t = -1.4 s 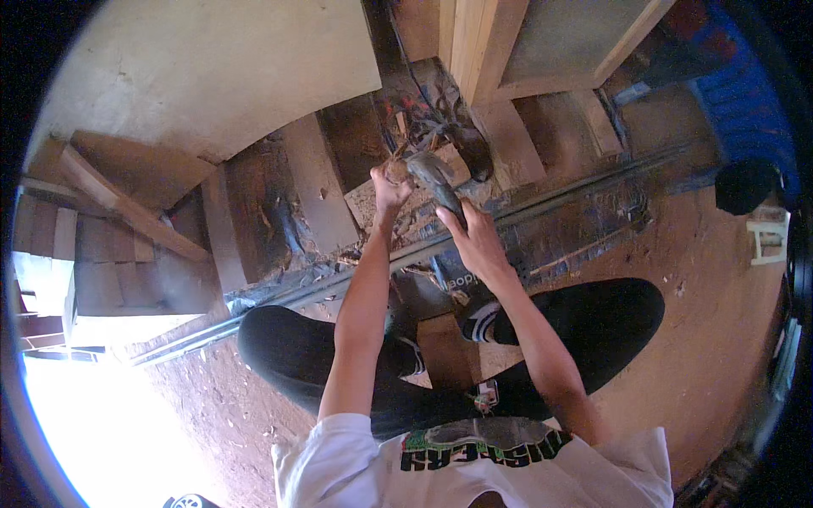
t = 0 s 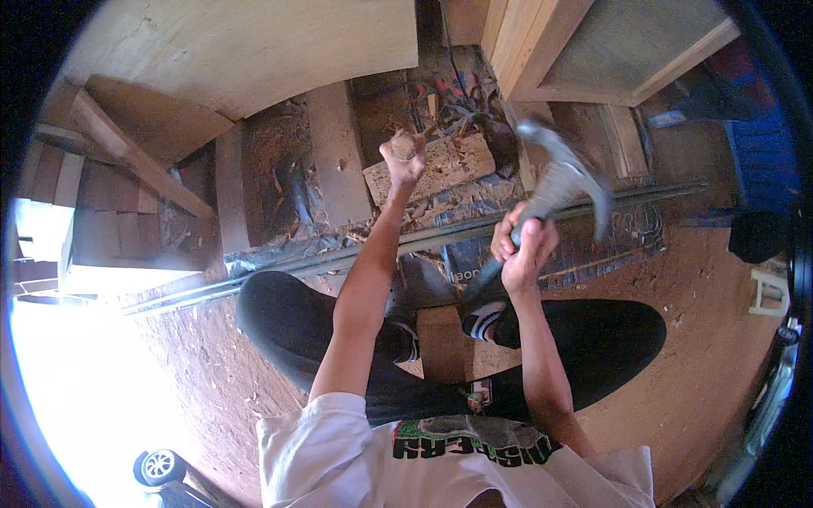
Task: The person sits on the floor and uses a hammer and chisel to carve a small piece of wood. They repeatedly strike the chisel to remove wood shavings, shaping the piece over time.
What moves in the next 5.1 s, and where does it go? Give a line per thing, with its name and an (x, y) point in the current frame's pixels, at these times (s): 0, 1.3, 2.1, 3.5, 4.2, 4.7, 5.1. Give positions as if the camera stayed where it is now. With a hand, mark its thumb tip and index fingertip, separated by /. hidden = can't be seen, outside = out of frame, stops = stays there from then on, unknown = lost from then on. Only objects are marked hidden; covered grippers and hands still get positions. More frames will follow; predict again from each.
claw hammer: (533, 213) (494, 245) (537, 186) (517, 236) (467, 197) (604, 224) (532, 234)
wooden-handled chisel: (404, 149) (370, 148) (415, 146) (419, 161) (422, 158) (409, 154) (307, 131)
left hand: (418, 135)/(411, 146) (382, 126)/(374, 137) (432, 139)/(430, 143) (430, 164)/(422, 154) (432, 163)/(421, 142) (414, 148)/(399, 145) (332, 118)/(321, 122)
right hand: (532, 221)/(513, 222) (501, 222)/(488, 244) (497, 187)/(498, 186) (510, 227)/(509, 249) (449, 188)/(458, 199) (609, 218)/(589, 216) (530, 227)/(520, 232)

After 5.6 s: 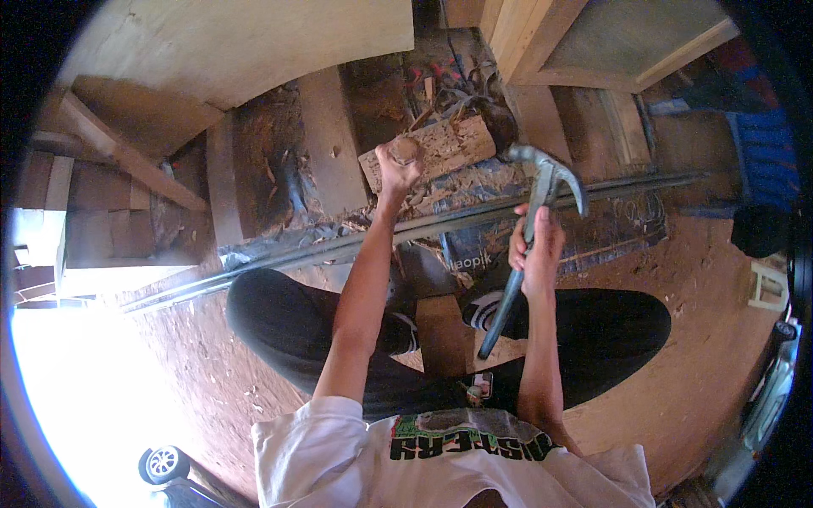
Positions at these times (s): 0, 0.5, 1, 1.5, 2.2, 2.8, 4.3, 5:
claw hammer: (531, 226) (467, 200) (522, 235) (520, 295) (550, 223) (535, 193) (680, 224) (522, 236)
wooden-handled chisel: (404, 152) (421, 162) (391, 144) (382, 136) (424, 140) (421, 135) (414, 118) (336, 120)
left hand: (419, 151)/(404, 146) (437, 162)/(426, 151) (405, 136)/(391, 136) (402, 123)/(369, 126) (436, 150)/(425, 130) (423, 136)/(415, 128) (426, 121)/(421, 120) (330, 104)/(337, 116)
right hand: (542, 206)/(519, 215) (452, 178)/(470, 186) (526, 199)/(516, 197) (514, 284)/(498, 277) (527, 249)/(529, 261) (517, 212)/(522, 232) (642, 224)/(613, 217) (512, 241)/(510, 263)

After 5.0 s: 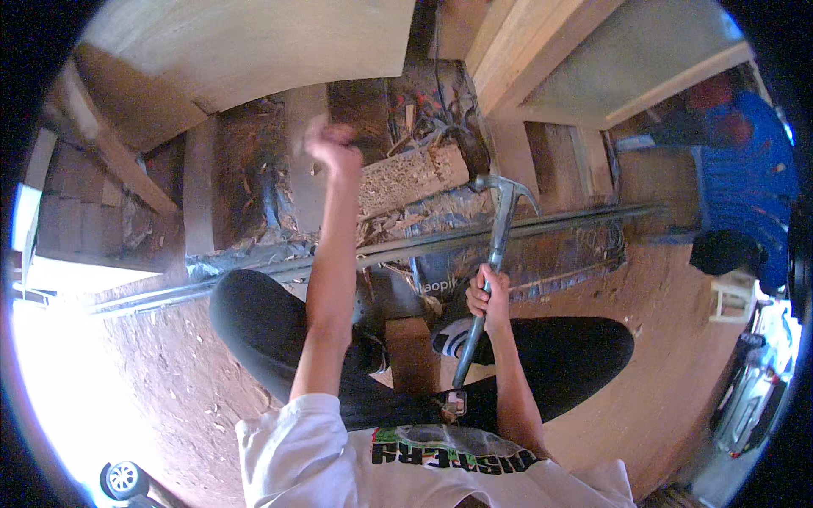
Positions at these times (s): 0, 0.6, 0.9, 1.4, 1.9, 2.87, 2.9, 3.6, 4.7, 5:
claw hammer: (494, 260) (499, 266) (498, 266) (606, 268) (501, 254) (529, 262) (546, 258) (479, 242) (534, 272) (671, 264)
wooden-handled chisel: (324, 137) (410, 163) (394, 159) (421, 165) (398, 155) (382, 156) (382, 152) (408, 159) (411, 168) (410, 156)
left hand: (321, 121)/(325, 134) (431, 160)/(404, 152) (416, 156)/(402, 153) (439, 171)/(429, 159) (396, 146)/(395, 149) (400, 147)/(385, 146) (400, 146)/(384, 146) (422, 165)/(410, 150) (410, 179)/(403, 168) (413, 169)/(408, 156)
right hand: (485, 265)/(482, 285) (486, 267)/(488, 281) (487, 266)/(488, 279) (564, 270)/(561, 267) (489, 265)/(491, 282) (529, 263)/(514, 289) (551, 257)/(528, 284) (470, 250)/(473, 273) (541, 271)/(534, 285) (666, 223)/(656, 259)

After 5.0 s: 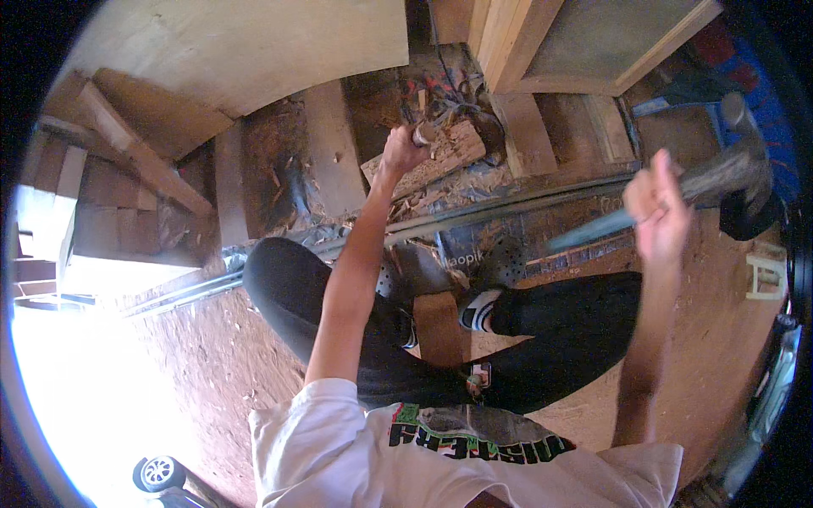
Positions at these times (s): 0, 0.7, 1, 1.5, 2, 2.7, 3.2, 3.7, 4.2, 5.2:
claw hammer: (676, 198) (509, 208) (507, 184) (517, 185) (520, 221) (545, 164) (534, 227) (523, 227) (478, 166) (508, 188)
wooden-handled chisel: (423, 135) (422, 149) (434, 155) (433, 161) (327, 135) (431, 143) (301, 158) (420, 164) (404, 152) (415, 147)
left hand: (426, 147)/(421, 135) (432, 154)/(424, 145) (441, 159)/(432, 150) (436, 161)/(429, 151) (349, 123)/(335, 128) (438, 148)/(433, 136) (313, 136)/(304, 144) (422, 170)/(414, 160) (412, 157)/(402, 147) (424, 151)/(414, 143)
right hand: (663, 155)/(660, 194) (497, 222)/(506, 218) (491, 188)/(500, 185) (494, 190)/(503, 173) (502, 233)/(510, 232) (506, 155)/(508, 155) (514, 239)/(524, 233) (506, 242)/(518, 235) (464, 168)/(474, 163) (492, 194)/(501, 200)

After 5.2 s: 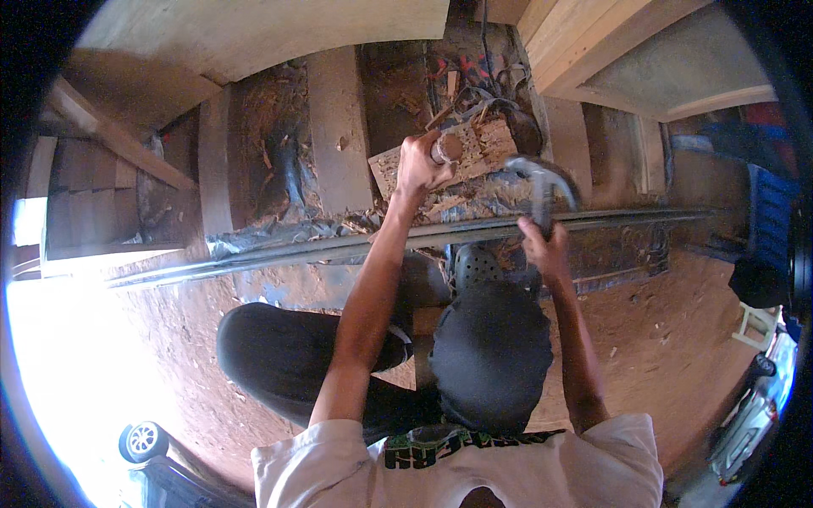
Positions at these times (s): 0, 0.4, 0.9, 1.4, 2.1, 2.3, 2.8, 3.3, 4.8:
claw hammer: (542, 218) (510, 206) (537, 209) (545, 251) (541, 271) (577, 253) (548, 197) (499, 195) (513, 193)
wooden-handled chisel: (442, 150) (450, 158) (444, 162) (427, 161) (456, 161) (450, 157) (444, 156) stops
left hand: (453, 158)/(441, 144) (454, 166)/(445, 149) (454, 171)/(446, 155) (431, 153)/(425, 147) (455, 168)/(452, 150) (453, 165)/(448, 148) (448, 164)/(439, 150) stops
right hand: (523, 222)/(530, 230) (495, 214)/(513, 201) (525, 208)/(530, 206) (529, 254)/(543, 245) (523, 274)/(532, 270) (556, 242)/(560, 248) (519, 193)/(528, 195) (494, 213)/(506, 205) (503, 215)/(515, 198)

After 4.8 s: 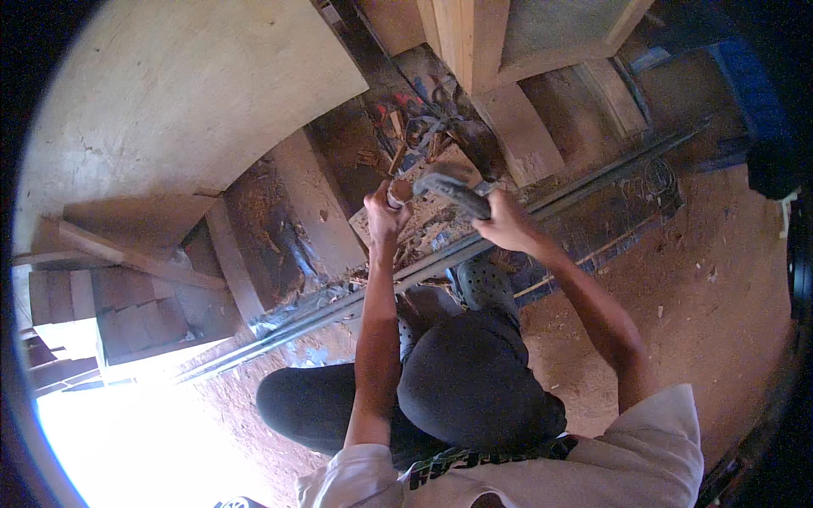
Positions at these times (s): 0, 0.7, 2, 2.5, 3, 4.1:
claw hammer: (474, 203) (459, 204) (470, 201) (495, 194) (464, 193) (548, 297)
wooden-handled chisel: (398, 194) (395, 195) (411, 189) (394, 185) (389, 187) (362, 202)
left hand: (408, 197)/(397, 189) (406, 200)/(400, 190) (421, 194)/(413, 181) (407, 184)/(398, 177) (399, 191)/(392, 181) (369, 185)/(358, 187)
right hand: (471, 228)/(480, 206) (459, 225)/(472, 216) (464, 213)/(477, 197) (472, 200)/(482, 205) (459, 209)/(473, 205) (525, 292)/(534, 289)

